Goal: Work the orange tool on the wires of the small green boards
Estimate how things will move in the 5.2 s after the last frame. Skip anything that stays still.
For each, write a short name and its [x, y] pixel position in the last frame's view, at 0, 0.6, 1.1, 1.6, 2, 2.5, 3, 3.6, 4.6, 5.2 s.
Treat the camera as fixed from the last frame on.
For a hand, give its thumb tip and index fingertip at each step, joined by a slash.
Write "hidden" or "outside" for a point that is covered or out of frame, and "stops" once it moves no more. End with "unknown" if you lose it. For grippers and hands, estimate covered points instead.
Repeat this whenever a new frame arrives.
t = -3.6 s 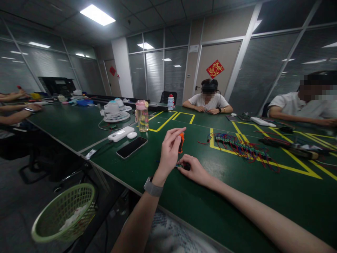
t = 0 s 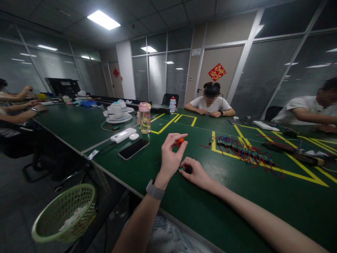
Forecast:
orange-handled screwdriver: [180, 144] [176, 143] [175, 141] [167, 134] [173, 162] [174, 164] stops
left hand: [187, 142]/[188, 135] [186, 142]/[184, 134] [185, 140]/[181, 134] [173, 132]/[174, 123] [178, 171]/[181, 163] [176, 170]/[182, 165] [177, 170]/[184, 165] [177, 170]/[185, 164] stops

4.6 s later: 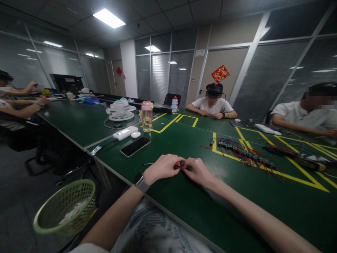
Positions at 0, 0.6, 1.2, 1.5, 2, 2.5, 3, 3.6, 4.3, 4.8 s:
orange-handled screwdriver: [176, 165] [176, 165] [177, 165] [178, 166] [171, 140] [183, 140] [184, 141] [191, 144] [188, 145] [183, 143]
left hand: [179, 169]/[185, 162] [178, 169]/[185, 161] [179, 170]/[187, 162] [180, 170]/[188, 163] [179, 140]/[183, 138] [188, 139]/[189, 138] [189, 140]/[191, 139] [196, 139]/[201, 136] [191, 136]/[197, 133] [191, 139]/[192, 133]
right hand: [186, 168]/[183, 173] [184, 168]/[181, 170] [185, 170]/[183, 173] [185, 170]/[181, 173] [185, 170]/[183, 170] [185, 172]/[183, 169] [184, 172]/[183, 169] [184, 171]/[182, 165] stops

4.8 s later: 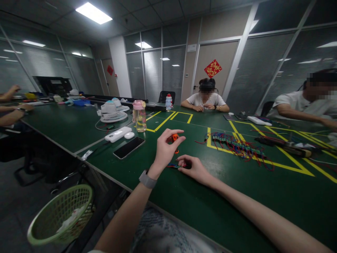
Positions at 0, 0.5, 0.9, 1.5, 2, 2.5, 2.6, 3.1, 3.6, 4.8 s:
orange-handled screwdriver: [175, 141] [180, 143] [179, 144] [173, 136] [175, 137] [169, 158] [169, 162] [171, 163] [172, 164] [173, 166]
left hand: [183, 136]/[184, 130] [183, 135]/[187, 129] [184, 134]/[190, 131] [184, 138]/[188, 131] [183, 136]/[180, 126] [174, 168]/[175, 160] [173, 168]/[173, 166] [173, 169]/[173, 168] [173, 170]/[173, 167] [174, 171]/[176, 168]
right hand: [179, 169]/[176, 162] [179, 169]/[177, 162] [179, 169]/[177, 162] [180, 169]/[179, 166] [181, 169]/[177, 170] [180, 167]/[178, 169] [180, 167]/[178, 169] [181, 169]/[178, 173] stops

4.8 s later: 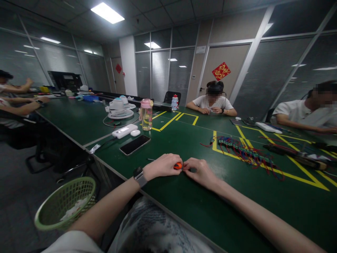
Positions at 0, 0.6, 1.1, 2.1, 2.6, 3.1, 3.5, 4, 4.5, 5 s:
orange-handled screwdriver: [177, 166] [177, 166] [177, 166] [176, 166] [187, 166] [169, 154] stops
small green board with red and blue wires: [184, 167] [184, 166] [182, 165] [197, 152] [206, 165] [193, 170] [276, 189] [294, 193] [288, 192] [287, 192]
left hand: [179, 171]/[180, 169] [179, 171]/[181, 169] [179, 171]/[179, 169] [181, 170]/[180, 167] [196, 173]/[195, 164] [176, 152]/[175, 155] stops
right hand: [186, 170]/[184, 174] [186, 169]/[183, 172] [187, 169]/[185, 173] [198, 155]/[198, 160] [209, 165]/[208, 166] [198, 173]/[196, 175] [281, 194]/[278, 193] [301, 197]/[302, 198] [296, 197]/[294, 198] [294, 197]/[292, 198]

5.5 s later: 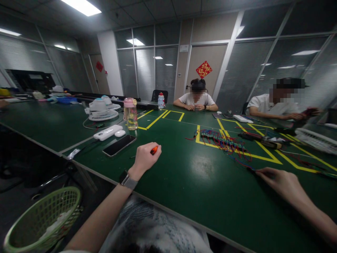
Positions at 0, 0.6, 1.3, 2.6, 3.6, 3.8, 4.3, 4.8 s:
small green board with red and blue wires: [253, 170] [255, 171] [253, 169] [260, 145] [243, 146] [240, 146] [236, 145] [236, 145]
right hand: [258, 174]/[256, 174] [259, 175]/[258, 175] [259, 174]/[259, 174] [262, 149]/[263, 151] unknown

